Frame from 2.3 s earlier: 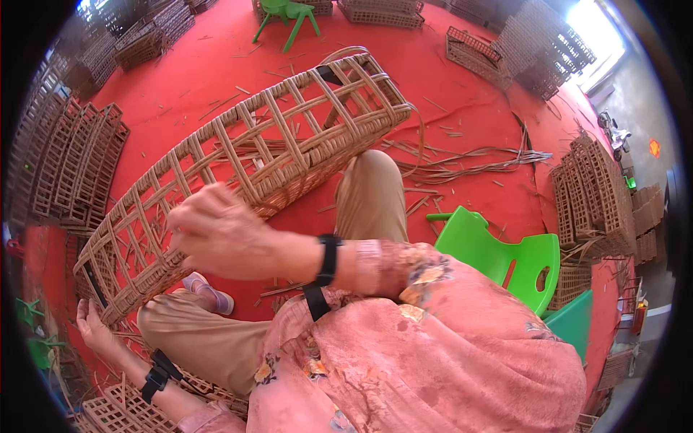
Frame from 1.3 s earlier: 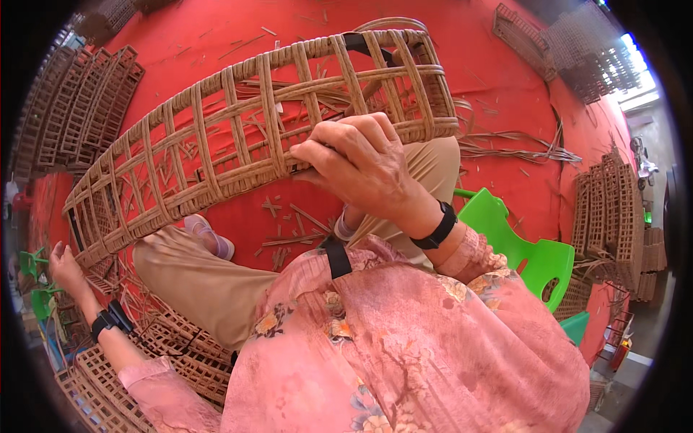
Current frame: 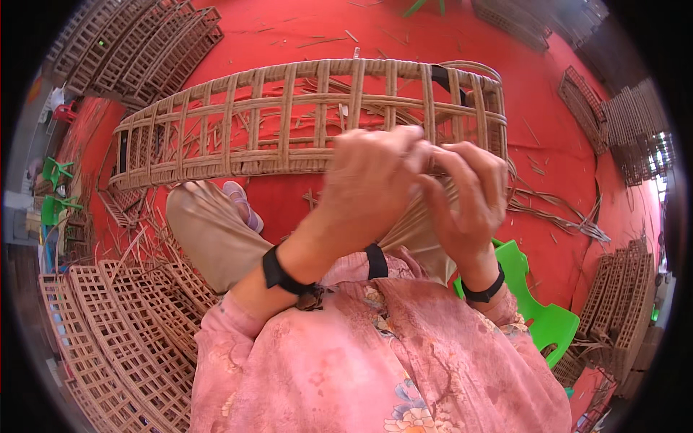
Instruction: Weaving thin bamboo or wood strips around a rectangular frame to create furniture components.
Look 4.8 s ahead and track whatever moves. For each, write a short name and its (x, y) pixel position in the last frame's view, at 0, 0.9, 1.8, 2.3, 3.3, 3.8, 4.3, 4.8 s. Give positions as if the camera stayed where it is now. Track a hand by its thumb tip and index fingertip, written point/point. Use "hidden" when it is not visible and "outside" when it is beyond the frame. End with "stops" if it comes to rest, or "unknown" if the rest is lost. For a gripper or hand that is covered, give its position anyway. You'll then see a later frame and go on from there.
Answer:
long woven lattice frame: (309, 119) (262, 127) (235, 130) (222, 131) (196, 130) (218, 133) (310, 135) (315, 140)
left hand: (410, 185)/(429, 149) (272, 177)/(265, 141) (216, 179)/(201, 146) (209, 181)/(189, 151) (117, 177)/(113, 170) (123, 166)/(121, 163) (108, 145)/(107, 140) (107, 151)/(106, 148)
right hand: (422, 177)/(436, 150) (295, 175)/(282, 145) (232, 180)/(214, 153) (227, 177)/(207, 158) (172, 187)/(152, 174) (166, 195)/(150, 181) (196, 208)/(184, 193) (510, 197)/(490, 198)

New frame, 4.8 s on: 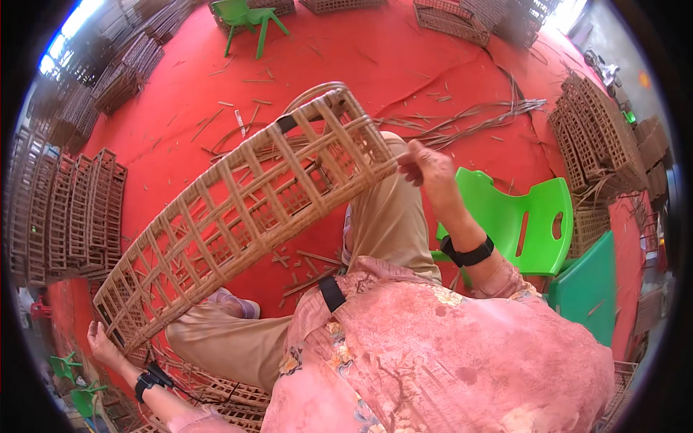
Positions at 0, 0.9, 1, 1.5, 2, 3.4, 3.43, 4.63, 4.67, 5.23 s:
long woven lattice frame: (244, 211) (271, 187) (271, 187) (271, 187) (271, 187) (261, 191) (261, 191) (239, 208) (238, 211) (228, 206)
long thin brown weaving strip: (402, 158) (477, 145) (477, 91) (444, 83) (406, 199) (385, 146) (382, 146) (370, 144) stops
left hand: (96, 322)/(93, 320) (151, 169)/(94, 112) (327, 122)/(370, 26) (267, 212)/(274, 213) (385, 212)/(379, 208) (348, 165)/(337, 144) (348, 166)/(337, 144) (306, 184)/(297, 165) (302, 185)/(293, 165) (269, 202)/(266, 193)
right hand: (417, 141)/(404, 154) (416, 65)/(401, 36) (367, 114)/(346, 97) (468, 84)/(464, 69) (422, 205)/(410, 183) (402, 146)/(400, 147) (399, 146)/(397, 146) (376, 139)/(377, 140) (375, 140)/(376, 141) (386, 130)/(389, 133)

